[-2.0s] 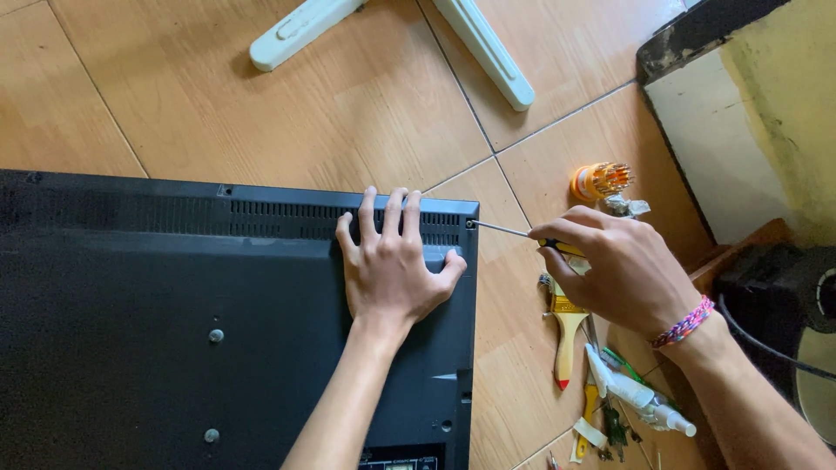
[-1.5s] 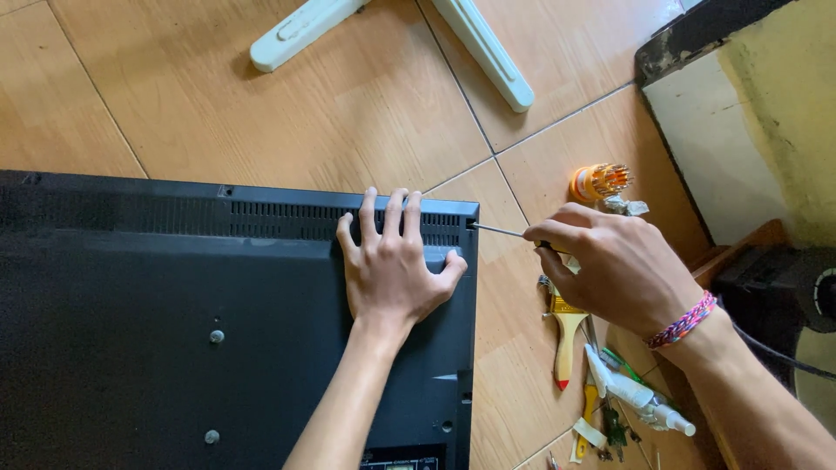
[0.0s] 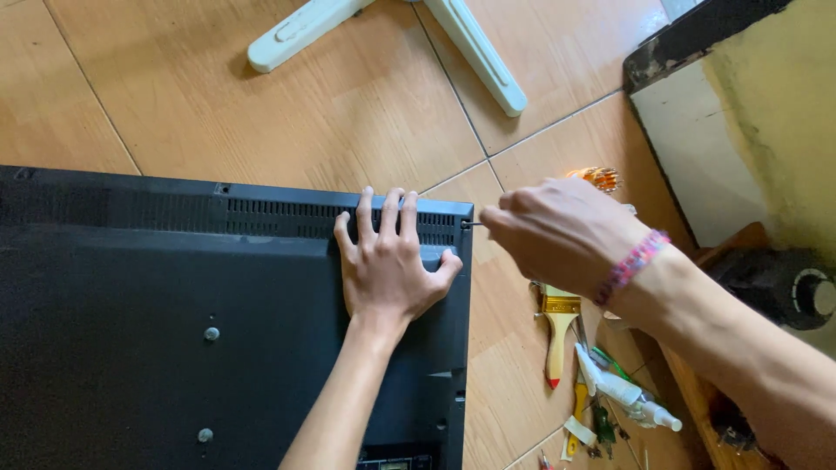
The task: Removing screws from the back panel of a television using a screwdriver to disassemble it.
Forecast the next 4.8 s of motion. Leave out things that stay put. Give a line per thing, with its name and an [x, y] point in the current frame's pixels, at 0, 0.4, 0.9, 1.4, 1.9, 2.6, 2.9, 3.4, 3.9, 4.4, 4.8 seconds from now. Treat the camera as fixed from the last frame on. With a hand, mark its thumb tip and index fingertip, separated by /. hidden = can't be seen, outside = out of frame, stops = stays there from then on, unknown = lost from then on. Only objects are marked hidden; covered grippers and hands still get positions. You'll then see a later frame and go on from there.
yellow and black screwdriver: [489, 225] [497, 217] [499, 217] [482, 210] [518, 205] [507, 224] [511, 217] [500, 215] [502, 223] [478, 226] [473, 224]
left hand: [450, 250]/[411, 194] [445, 254]/[416, 198] [445, 255]/[416, 198] [505, 243]/[493, 214] [512, 228]/[533, 178] [499, 231]/[535, 149] [509, 224]/[535, 162] [417, 217]/[437, 190] [408, 218]/[419, 204] [403, 222]/[420, 205] [398, 225]/[420, 206]
right hand: [496, 233]/[506, 227] [536, 229]/[515, 214] [514, 226]/[502, 209] [478, 220]/[487, 207] [496, 217]/[536, 211] [539, 227]/[522, 229] [524, 209]/[527, 193] [521, 203]/[535, 197] [504, 249]/[514, 230] [510, 233]/[503, 240] [507, 228]/[502, 231]

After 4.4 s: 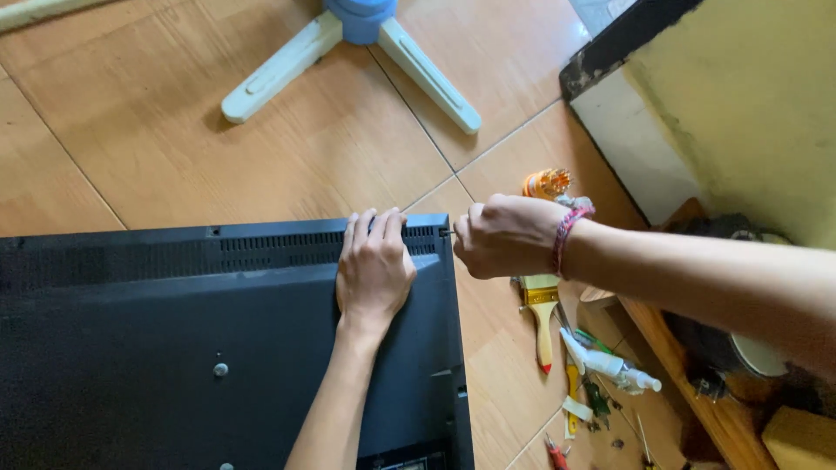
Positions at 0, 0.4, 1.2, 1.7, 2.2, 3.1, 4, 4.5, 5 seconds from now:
right hand: [486, 234]/[481, 241] [483, 230]/[479, 234] [468, 226]/[484, 230] [448, 227]/[464, 219] [474, 246]/[489, 243] [480, 238]/[498, 253] [463, 252]/[466, 227] [462, 237]/[478, 234] [457, 241]/[471, 227]

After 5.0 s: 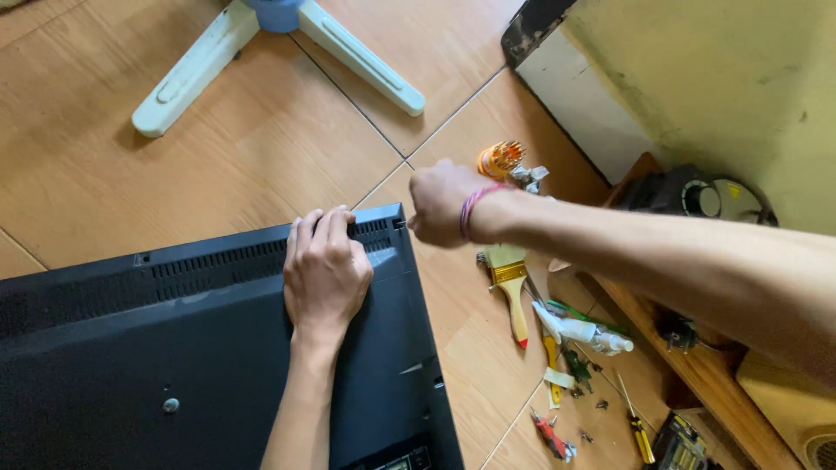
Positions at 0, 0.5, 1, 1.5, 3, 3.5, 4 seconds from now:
yellow and black screwdriver: [409, 223] [406, 224] hidden hidden hidden hidden [429, 233]
left hand: [339, 245]/[350, 219] [340, 243]/[348, 217] [339, 243]/[349, 218] [339, 243]/[348, 219] [339, 246]/[348, 218] [338, 249]/[346, 224] [370, 317]/[364, 274]
right hand: [412, 231]/[426, 214] [415, 232]/[415, 214] [411, 220]/[413, 225] [415, 234]/[425, 239] [391, 218]/[400, 221] [400, 234]/[406, 243] [438, 250]/[443, 241]

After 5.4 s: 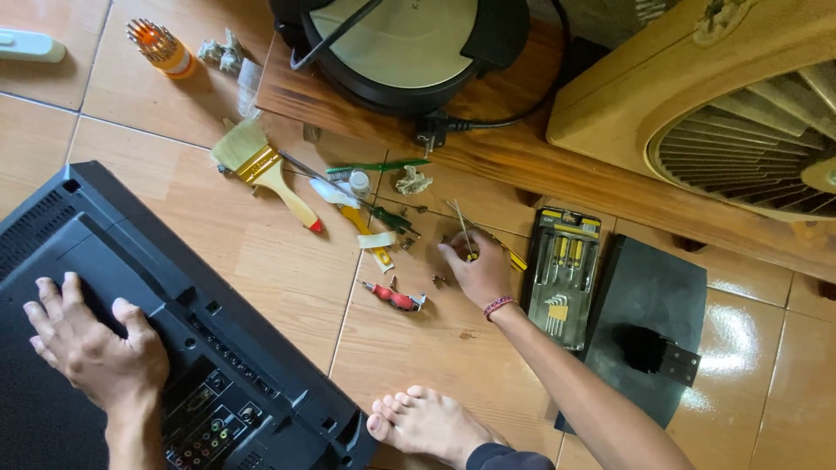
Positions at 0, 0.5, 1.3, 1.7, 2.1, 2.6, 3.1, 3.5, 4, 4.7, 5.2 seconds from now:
yellow and black screwdriver: [468, 243] [450, 240] [167, 362] outside outside outside outside outside outside outside outside
left hand: [122, 310]/[69, 277] [127, 316]/[73, 284] [144, 394]/[160, 376] outside outside outside outside outside outside outside outside
right hand: [440, 245]/[450, 249] [437, 243]/[436, 241] [142, 378]/[140, 381] outside outside outside outside outside outside outside outside

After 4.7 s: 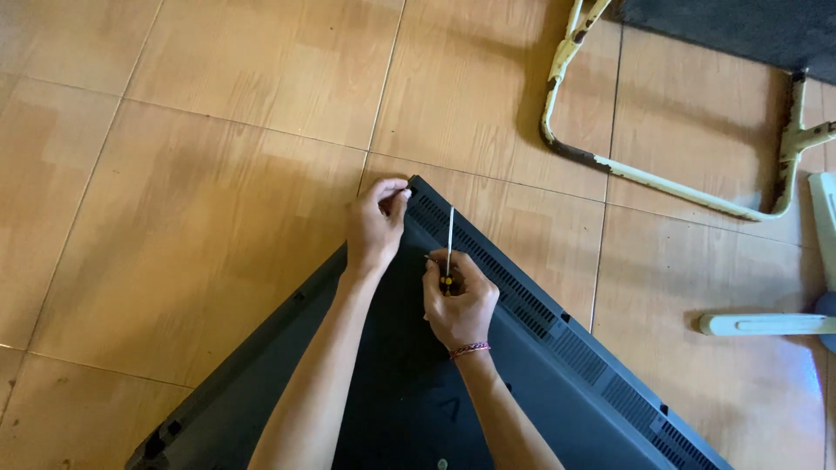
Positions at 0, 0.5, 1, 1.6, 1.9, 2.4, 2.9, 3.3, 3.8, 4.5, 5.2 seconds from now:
yellow and black screwdriver: [448, 266] [453, 263] [573, 355] [583, 364] [645, 417] outside outside outside outside [526, 446] [555, 448]
small dark screw: hidden [427, 254] [471, 317] [511, 372] [514, 386] [515, 387] [510, 384] [508, 380] [507, 375] [506, 379] [504, 383]
left hand: [404, 191]/[407, 180] [416, 268]/[411, 266] [468, 316]/[464, 312] [506, 375]/[513, 376] [509, 385]/[513, 389] [507, 381]/[511, 381] [503, 379]/[506, 380] [504, 381]/[507, 383] [498, 374]/[502, 374] [507, 446]/[509, 434] [472, 395]/[494, 391]
right hand: [434, 265]/[432, 255] [433, 263]/[432, 253] [562, 332]/[557, 322] [572, 340]/[572, 332] [632, 390]/[626, 381] [699, 457]/[700, 449] [700, 461]/[704, 453] [696, 456]/[700, 448] [696, 454]/[699, 450] [496, 441]/[497, 426] [551, 455]/[539, 441]

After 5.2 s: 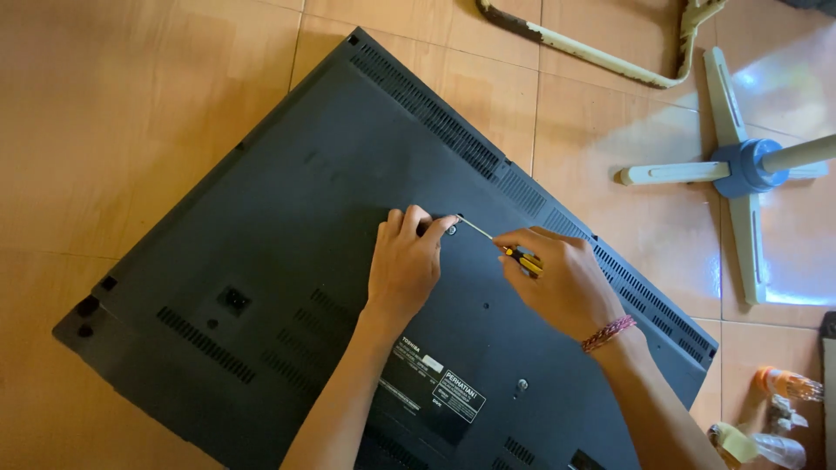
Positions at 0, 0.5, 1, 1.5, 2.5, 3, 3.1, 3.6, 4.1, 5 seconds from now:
yellow and black screwdriver: [508, 249] [512, 246] [499, 227] [496, 213] [502, 209] [489, 212] [484, 211] [503, 200] [497, 207] [504, 210]
right hand: [505, 255]/[494, 248] [509, 250]/[497, 246] [513, 230]/[521, 251] [509, 215]/[514, 216] [511, 205]/[525, 209] [492, 210]/[509, 215] [487, 207]/[509, 209] [495, 209]/[514, 200] [501, 212]/[524, 218] [501, 212]/[516, 205]

